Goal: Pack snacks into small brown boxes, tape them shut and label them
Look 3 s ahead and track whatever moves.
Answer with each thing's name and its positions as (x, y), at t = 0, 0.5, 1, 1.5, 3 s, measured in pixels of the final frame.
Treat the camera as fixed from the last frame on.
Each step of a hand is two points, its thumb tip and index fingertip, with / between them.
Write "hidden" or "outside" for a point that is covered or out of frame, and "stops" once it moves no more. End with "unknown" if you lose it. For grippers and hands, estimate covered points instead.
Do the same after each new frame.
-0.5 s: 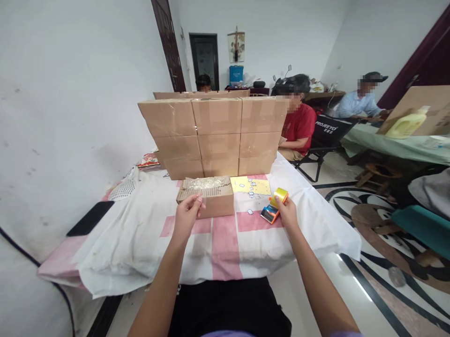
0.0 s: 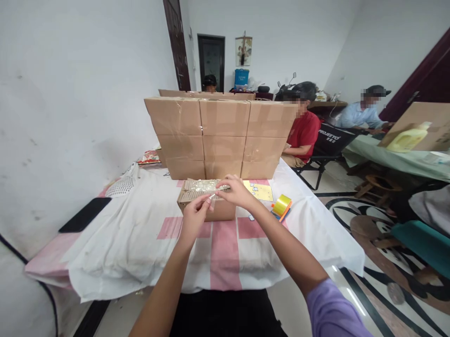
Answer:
strip of clear tape: (214, 194) (205, 189) (211, 189) (210, 191) hidden
left hand: (211, 199)/(211, 196) (205, 191)/(198, 184) (207, 197)/(208, 195) (206, 201)/(208, 198) (201, 206)/(203, 198)
right hand: (216, 192)/(217, 190) (210, 186)/(210, 188) (215, 185)/(215, 188) (212, 183)/(221, 178) (217, 224)/(238, 190)

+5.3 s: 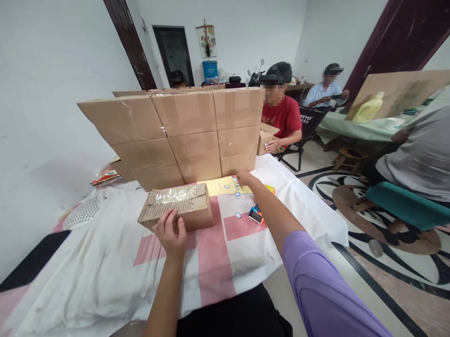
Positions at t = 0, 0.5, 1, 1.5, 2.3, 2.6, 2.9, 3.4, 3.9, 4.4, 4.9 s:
small white label with blue border: hidden hidden hidden hidden (235, 181) (222, 185) (211, 204) (210, 204) (210, 204) (208, 206) (207, 207)
right hand: (235, 184)/(236, 182) (241, 186)/(237, 184) (240, 188)/(237, 187) (237, 192)/(238, 188) (234, 184)/(236, 183) (223, 187)/(221, 185) (211, 205)/(211, 198) (211, 207)/(210, 201) (211, 207)/(211, 206) (210, 210)/(203, 203) (210, 212)/(203, 205)

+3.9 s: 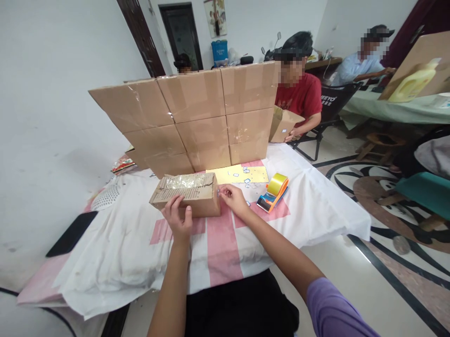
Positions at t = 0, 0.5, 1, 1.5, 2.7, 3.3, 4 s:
small brown box with printed text: (186, 194) (186, 194) (186, 194) (183, 194) (283, 142) (280, 141) (280, 141)
left hand: (189, 206)/(184, 197) (191, 206)/(183, 197) (188, 205)/(182, 196) (188, 206)/(181, 197) (184, 210)/(166, 202) (184, 210)/(172, 201) (185, 214)/(184, 207)
right hand: (220, 195)/(219, 194) (219, 198)/(212, 191) (219, 200)/(212, 193) (217, 200)/(211, 194) (277, 159)/(307, 145) (283, 165)/(286, 165) (259, 167)/(258, 166)

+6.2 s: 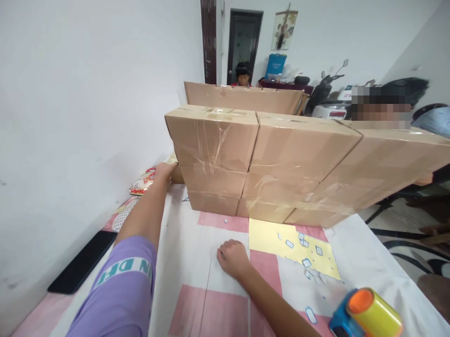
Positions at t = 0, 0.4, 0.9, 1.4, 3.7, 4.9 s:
small brown box with glossy taped flaps: (176, 170) (122, 156) outside (245, 311) outside (261, 315)
red and clear snack packet: (144, 182) (144, 182) (144, 182) (144, 182) outside outside
left hand: (177, 162)/(172, 168) (105, 195)/(95, 192) outside/(187, 300) (224, 264)/(219, 247) (179, 283)/(172, 253) (276, 274)/(285, 274)
right hand: (221, 250)/(223, 256) (222, 250)/(221, 255) outside/(249, 273) outside/(276, 295) (295, 300)/(279, 296) (313, 289)/(308, 299)

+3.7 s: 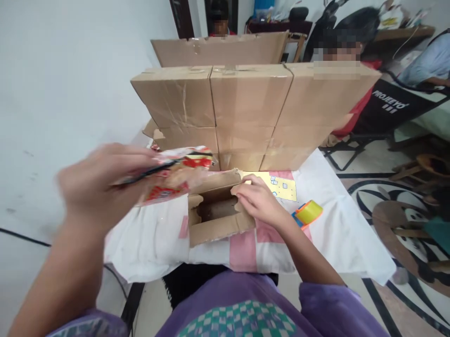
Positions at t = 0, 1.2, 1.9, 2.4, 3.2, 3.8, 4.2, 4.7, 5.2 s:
small brown box with glossy taped flaps: (219, 210) (224, 208) (224, 210) (227, 210) (226, 205) (226, 209) (225, 206) (217, 201) (215, 206)
red and clear snack packet: (176, 174) (227, 200) (229, 208) (247, 209) stops
left hand: (153, 169)/(152, 165) (238, 192)/(244, 191) (244, 201)/(245, 201) (206, 210)/(205, 211) (205, 222)/(204, 211) (203, 221)/(203, 210) (212, 219)/(196, 209) (205, 213)/(195, 201) (204, 213)/(191, 212)
right hand: (240, 195)/(231, 195) (260, 195)/(256, 200) (258, 195)/(254, 200) (264, 198)/(260, 205) (261, 199)/(257, 206) (262, 197)/(258, 203) (261, 200)/(256, 199) (239, 193)/(235, 186) (241, 196)/(236, 194)

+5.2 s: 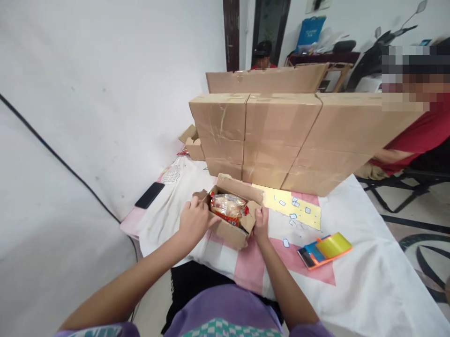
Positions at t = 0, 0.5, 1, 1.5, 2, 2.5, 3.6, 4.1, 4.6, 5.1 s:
small brown box with glossy taped flaps: (231, 212) (232, 216) (231, 217) (230, 218) (230, 218) (230, 218) (230, 222) (228, 223) (229, 224) (226, 220)
red and clear snack packet: (229, 207) (228, 210) (228, 212) (227, 217) (227, 217) (227, 217) (227, 217) (227, 217) (227, 217) hidden
left hand: (220, 214)/(209, 211) (215, 203)/(213, 202) (213, 196)/(209, 197) (207, 188)/(207, 198) (206, 192)/(203, 197) (202, 188)/(206, 200) (211, 222)/(211, 205) (205, 230)/(204, 208) (200, 231)/(200, 221) (227, 240)/(234, 221)
right hand: (257, 208)/(252, 206) (255, 219)/(253, 210) (254, 221)/(250, 212) (252, 222)/(248, 217) (253, 222)/(248, 217) (252, 222)/(247, 218) (252, 215)/(251, 215) (253, 211)/(249, 208) (256, 211)/(255, 208) (258, 215)/(251, 213)

